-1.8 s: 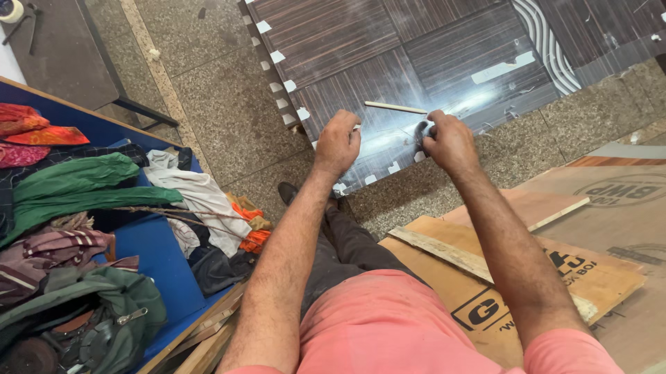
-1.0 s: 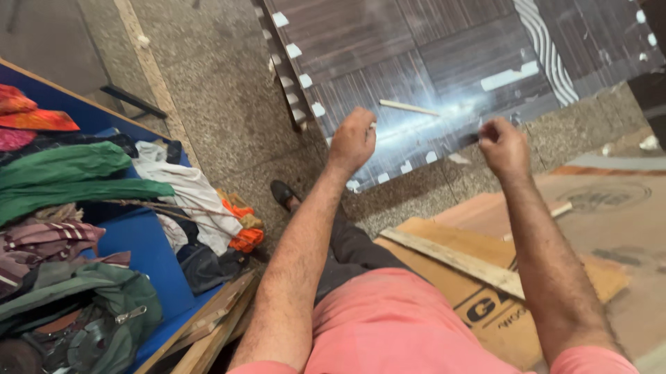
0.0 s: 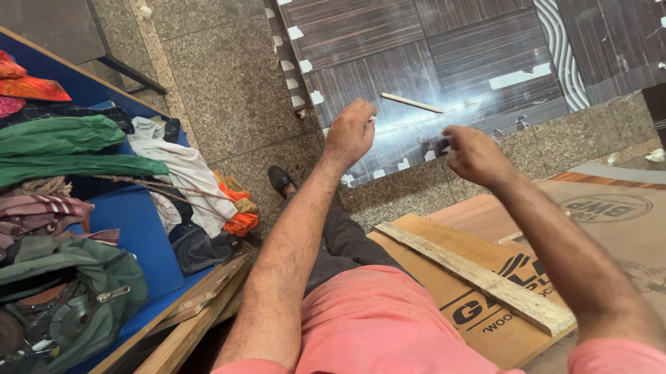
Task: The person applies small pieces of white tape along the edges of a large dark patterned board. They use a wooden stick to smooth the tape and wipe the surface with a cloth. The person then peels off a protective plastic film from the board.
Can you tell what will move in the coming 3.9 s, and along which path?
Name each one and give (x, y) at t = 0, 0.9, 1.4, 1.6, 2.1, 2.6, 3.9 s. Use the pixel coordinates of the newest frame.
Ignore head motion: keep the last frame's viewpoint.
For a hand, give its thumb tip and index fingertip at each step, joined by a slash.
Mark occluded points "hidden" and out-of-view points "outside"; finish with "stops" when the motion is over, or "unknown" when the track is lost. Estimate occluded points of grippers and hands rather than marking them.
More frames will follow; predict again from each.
crumpled wad of white tape: (371, 118) (369, 117) (364, 123) (411, 192) (403, 186) (436, 137) (354, 102)
left hand: (371, 120)/(372, 118) (367, 120)/(371, 119) (367, 127)/(373, 116) (415, 194)/(418, 180) (409, 167)/(418, 167) (429, 135)/(445, 119) (356, 94)/(353, 98)
right hand: (459, 151)/(450, 133) (477, 169)/(475, 167) (427, 192)/(425, 194) (421, 199)/(422, 194) (421, 191)/(412, 167) (450, 137)/(446, 127) (436, 147)/(439, 137)

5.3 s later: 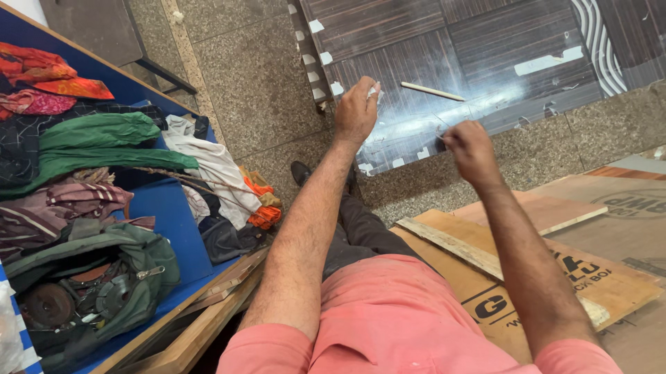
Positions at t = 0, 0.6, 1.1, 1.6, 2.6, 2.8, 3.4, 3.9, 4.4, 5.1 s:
right hand: (447, 135)/(449, 141) (445, 136)/(446, 139) (437, 140)/(439, 143) (430, 142)/(431, 143) (419, 151)/(425, 151) (407, 150)/(417, 140) (401, 148)/(408, 151) (396, 151)/(400, 152) (393, 157)/(399, 156) (380, 159)/(388, 151)

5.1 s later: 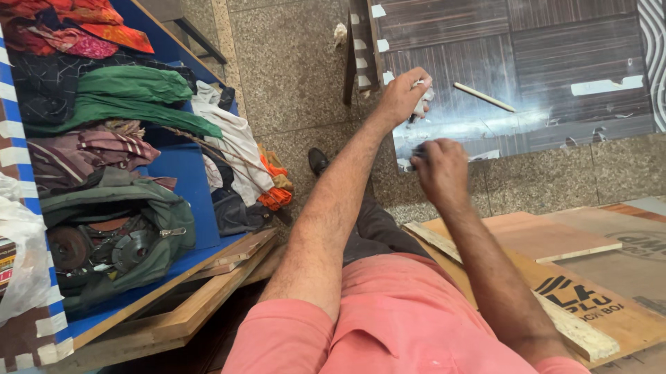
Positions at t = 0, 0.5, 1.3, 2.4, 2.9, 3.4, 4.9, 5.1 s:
crumpled wad of white tape: (424, 101) (423, 102) (456, 165) (412, 218) (404, 134) (355, 149) (357, 183) (354, 188)
left hand: (429, 81)/(430, 86) (428, 82)/(430, 87) (450, 164)/(460, 143) (410, 227)/(424, 224) (412, 131)/(410, 119) (351, 137)/(355, 129) (357, 170)/(362, 166) (353, 174)/(358, 172)
right hand: (418, 156)/(428, 149) (420, 164)/(423, 157) (496, 169)/(506, 152) (422, 222)/(422, 218) (407, 167)/(406, 148) (399, 178)/(416, 155) (393, 172)/(411, 152) (393, 172)/(410, 155)

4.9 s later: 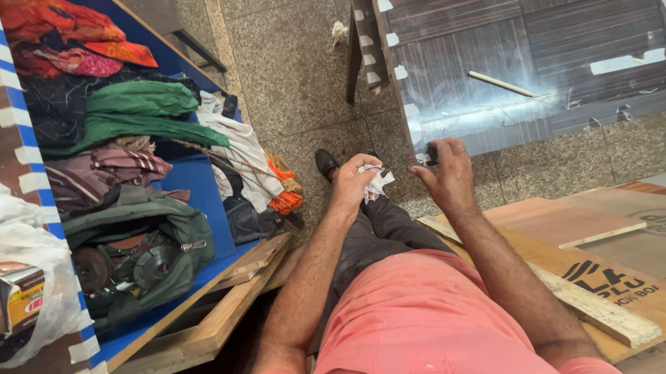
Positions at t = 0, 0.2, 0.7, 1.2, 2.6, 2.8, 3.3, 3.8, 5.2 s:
left hand: (375, 169)/(380, 165) (371, 173)/(376, 171) (378, 179)/(383, 175) (372, 179)/(376, 176) (371, 174)/(376, 171) (371, 174)/(376, 171) (371, 172)/(375, 170) (373, 172)/(376, 168) (367, 173)/(368, 172)
right hand: (412, 169)/(430, 147) (412, 168)/(428, 149) (411, 167)/(426, 149) (415, 167)/(432, 142) (430, 149)/(432, 145) (428, 147)/(435, 148) (425, 149)/(431, 150) (426, 154)/(429, 155) (448, 194)/(445, 183)

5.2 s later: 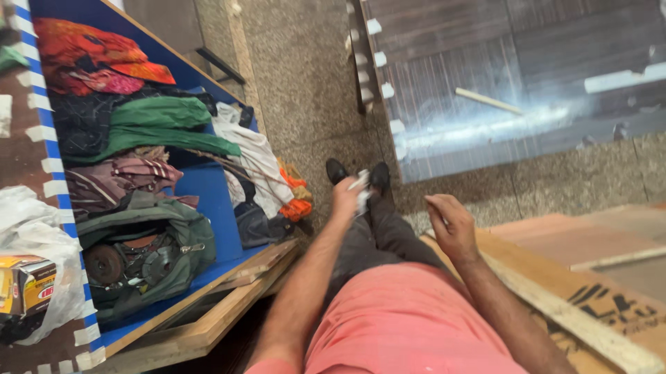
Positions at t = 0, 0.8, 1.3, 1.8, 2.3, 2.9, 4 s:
cream wooden pencil-like stick: (489, 101) (502, 79) (454, 86) (378, 30) outside outside outside
crumpled wad of white tape: (361, 189) (347, 179) (318, 172) (290, 106) (305, 9) outside outside
left hand: (362, 185)/(364, 184) (338, 169)/(347, 162) (310, 156)/(317, 155) (276, 76)/(282, 78) outside outside outside
right hand: (430, 209)/(428, 198) (501, 91)/(503, 100) (435, 98)/(440, 91) (359, 25)/(354, 15) outside outside outside

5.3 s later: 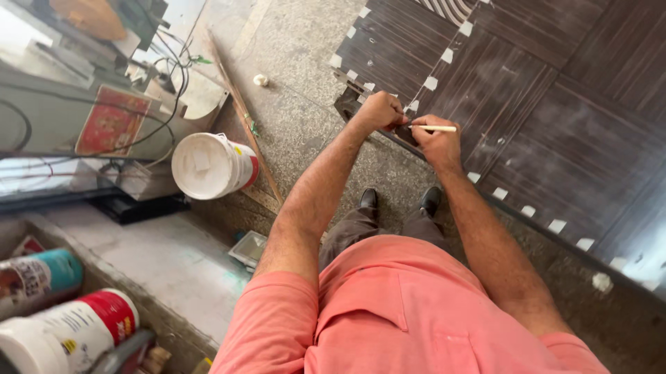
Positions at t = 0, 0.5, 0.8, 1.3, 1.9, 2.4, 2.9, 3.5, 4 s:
cream wooden pencil-like stick: (433, 128) (492, 166) (541, 201) (650, 274) outside outside outside outside outside
left hand: (406, 121)/(399, 120) (409, 105)/(410, 103) (494, 126)/(499, 116) (546, 152)/(562, 137) outside outside outside outside outside
right hand: (415, 127)/(414, 123) (475, 158)/(474, 154) (524, 191)/(522, 187) (635, 259)/(634, 254) outside outside outside outside outside

